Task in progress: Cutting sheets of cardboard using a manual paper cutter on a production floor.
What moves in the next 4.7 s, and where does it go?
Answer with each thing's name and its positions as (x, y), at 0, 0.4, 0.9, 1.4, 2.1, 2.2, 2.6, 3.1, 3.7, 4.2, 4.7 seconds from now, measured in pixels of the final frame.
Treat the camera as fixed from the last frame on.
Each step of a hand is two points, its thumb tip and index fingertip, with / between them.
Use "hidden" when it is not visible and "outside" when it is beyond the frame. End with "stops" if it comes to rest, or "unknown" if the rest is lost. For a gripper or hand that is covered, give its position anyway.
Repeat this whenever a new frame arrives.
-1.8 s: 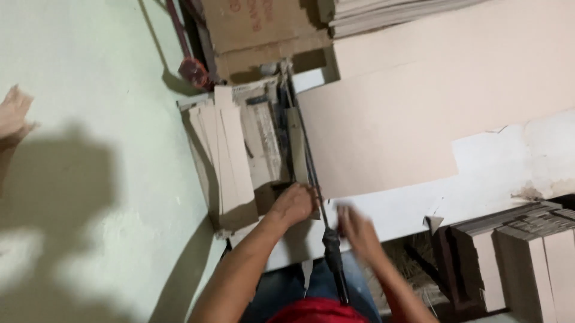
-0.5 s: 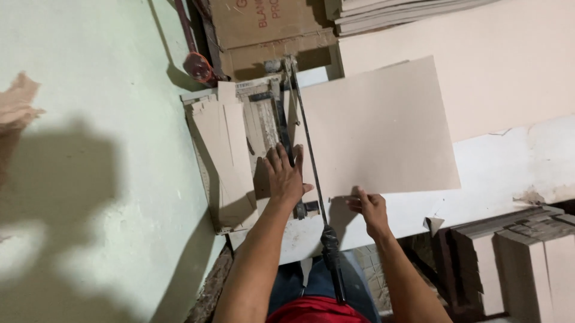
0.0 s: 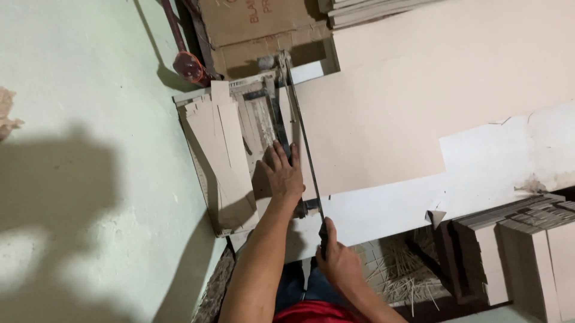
large beige cardboard sheet: (361, 130) (367, 128) (367, 128) (362, 141) (353, 129) (354, 130) (360, 125) (362, 135) (350, 138) stops
cutter blade arm with black handle: (316, 184) (313, 176) (321, 204) (321, 204) (320, 191) (316, 188) (317, 191) (322, 202) (322, 202) (314, 176) (321, 199)
cardboard strip: hidden (293, 140) (298, 155) (227, 157) hidden hidden hidden hidden hidden hidden hidden
cardboard strip: hidden hidden hidden hidden hidden hidden (296, 141) (231, 158) hidden hidden hidden
left hand: (303, 187)/(292, 145) (300, 185)/(292, 143) (304, 190)/(302, 193) (256, 200)/(256, 196) (299, 184)/(289, 143) (296, 183)/(291, 143) (307, 185)/(299, 146) (255, 212)/(255, 207) (304, 186)/(292, 147) (299, 187)/(292, 144) (294, 176)/(306, 174)
right hand: (315, 247)/(327, 217) (319, 238)/(327, 214) (344, 222)/(339, 215) (367, 193)/(368, 202) (315, 250)/(333, 214) (312, 253)/(329, 217) (318, 252)/(337, 216) (373, 185)/(370, 192) (348, 195)/(344, 208) (320, 242)/(332, 215) (347, 228)/(338, 223)

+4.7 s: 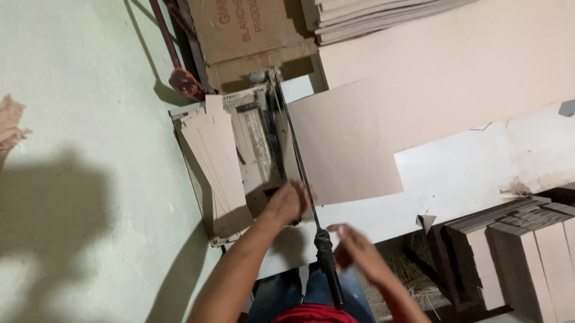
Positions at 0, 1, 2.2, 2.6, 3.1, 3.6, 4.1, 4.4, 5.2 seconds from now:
large beige cardboard sheet: (343, 144) (328, 140) (337, 136) stops
cardboard strip: hidden hidden (277, 161) (212, 163) hidden hidden hidden hidden hidden
left hand: (289, 182)/(300, 180) (297, 186)/(285, 150) (294, 211)/(297, 210) (251, 209)/(254, 199) (244, 157)/(193, 145) (239, 165)/(202, 143) (243, 173)/(206, 149) (236, 173)/(206, 149) (228, 134)/(188, 112)
right hand: (338, 229)/(330, 226) (331, 196)/(330, 210) (340, 248)/(339, 224) (372, 202)/(381, 188) (360, 151)/(383, 116) stops

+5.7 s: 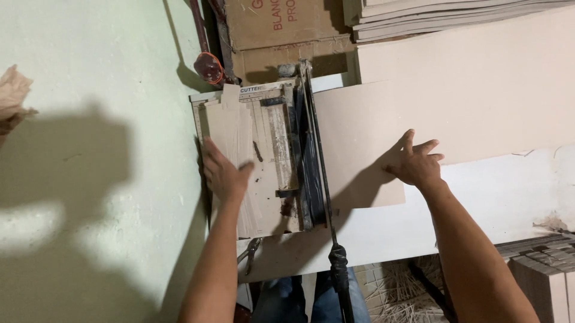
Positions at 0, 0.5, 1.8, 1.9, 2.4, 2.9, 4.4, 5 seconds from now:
pile of cardboard strips: (234, 160) (235, 158) (230, 160) (232, 161) (237, 160) (235, 158) (223, 157) (228, 171)
left hand: (253, 161)/(204, 136) (247, 183)/(224, 153) (255, 183)/(211, 157) (259, 201)/(217, 174) (251, 205)/(226, 175) (256, 198)/(218, 178) (244, 114)/(232, 83) (242, 126)/(208, 103)

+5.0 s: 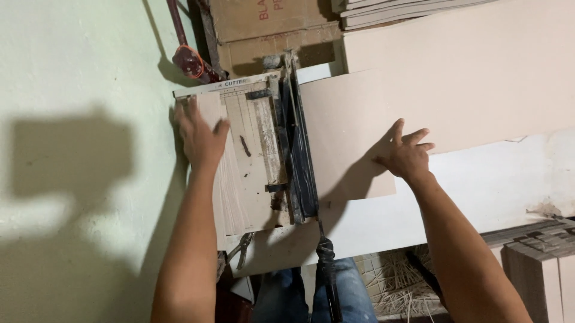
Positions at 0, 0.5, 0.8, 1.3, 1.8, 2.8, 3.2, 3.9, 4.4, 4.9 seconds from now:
large beige cardboard sheet: (347, 137) (349, 141) (357, 167) (348, 169) (333, 148) (332, 146) (342, 145) (342, 145) (342, 145) (348, 177)
cutter blade arm with black handle: (317, 210) (317, 210) (317, 210) (317, 210) (317, 210) (317, 206) (316, 183) (318, 208) stops
cardboard strip: hidden hidden hidden hidden hidden hidden (297, 149) (300, 147) (222, 157) (203, 167)
left hand: (226, 121)/(191, 99) (283, 208)/(274, 184) (284, 216)/(278, 192) (283, 212)/(278, 189) (290, 206)/(285, 180) (294, 196)/(292, 151) (294, 196)/(293, 152) (290, 207)/(312, 173) (242, 213)/(241, 219) (239, 195)/(197, 167)
right hand: (374, 159)/(403, 123) (381, 186)/(394, 173) (396, 209)/(401, 193) (384, 211)/(389, 195) (377, 190)/(382, 173) (311, 265)/(339, 225) (315, 253)/(327, 225) (307, 281)/(335, 231) (377, 200)/(394, 185) (385, 219)/(390, 201)

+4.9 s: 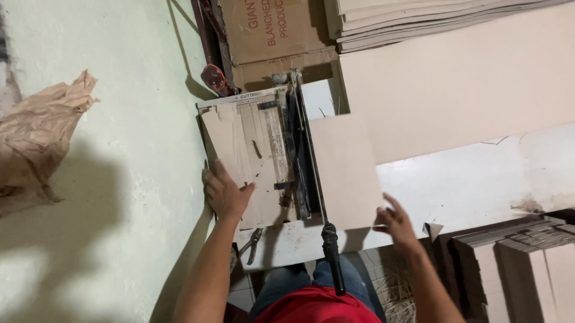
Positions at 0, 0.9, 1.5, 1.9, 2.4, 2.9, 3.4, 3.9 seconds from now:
large beige cardboard sheet: (347, 171) (328, 148) (334, 148) (334, 148) (334, 148) (335, 140) (322, 153) (317, 148)
cutter blade arm with black handle: (322, 201) (322, 201) (317, 181) (319, 183) (324, 200) stops
cardboard strip: hidden hidden (302, 149) (304, 152) (304, 153) (226, 152) (234, 155) hidden
left hand: (254, 184)/(219, 160) (310, 191)/(301, 153) (302, 191)/(300, 152) (302, 190)/(300, 152) (308, 213)/(316, 207) (250, 208)/(246, 211) (250, 209)/(251, 209) (312, 180)/(304, 153)
right hand: (380, 207)/(385, 192) (359, 189)/(362, 172) (319, 242)/(330, 217) (322, 239)/(329, 215) (345, 203)/(347, 196) (359, 175)/(361, 170) (342, 183)/(346, 175) (342, 177)/(347, 170)

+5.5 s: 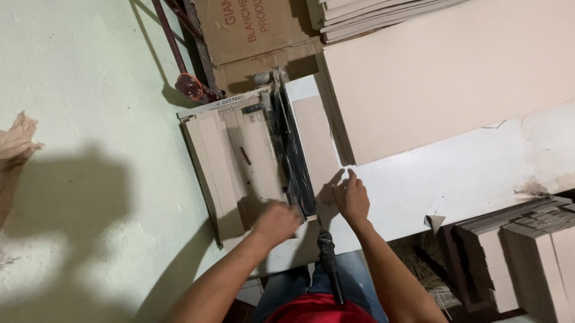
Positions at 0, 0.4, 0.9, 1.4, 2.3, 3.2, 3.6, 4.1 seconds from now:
large beige cardboard sheet: (317, 153) (313, 154) (324, 147) (309, 160) (299, 152) (315, 155) (316, 144) (297, 158)
cutter blade arm with black handle: (316, 208) (316, 208) (316, 208) (316, 208) (312, 196) (317, 208) stops
cardboard strip: (265, 170) (208, 178) (209, 182) hidden hidden hidden hidden hidden
cardboard strip: hidden hidden hidden hidden hidden (280, 167) (211, 170) (218, 174)
left hand: (288, 221)/(287, 224) (240, 217)/(239, 221) (243, 190)/(202, 174) (236, 186)/(208, 163) (297, 195)/(289, 153) (297, 225)/(295, 223) (244, 219)/(243, 221) (251, 219)/(254, 217)
right hand: (333, 188)/(347, 173) (328, 180)/(336, 173) (342, 172)/(343, 173) (333, 187)/(334, 181) (305, 259)/(330, 220) (329, 196)/(338, 192) (325, 190)/(332, 185) (309, 194)/(314, 192)

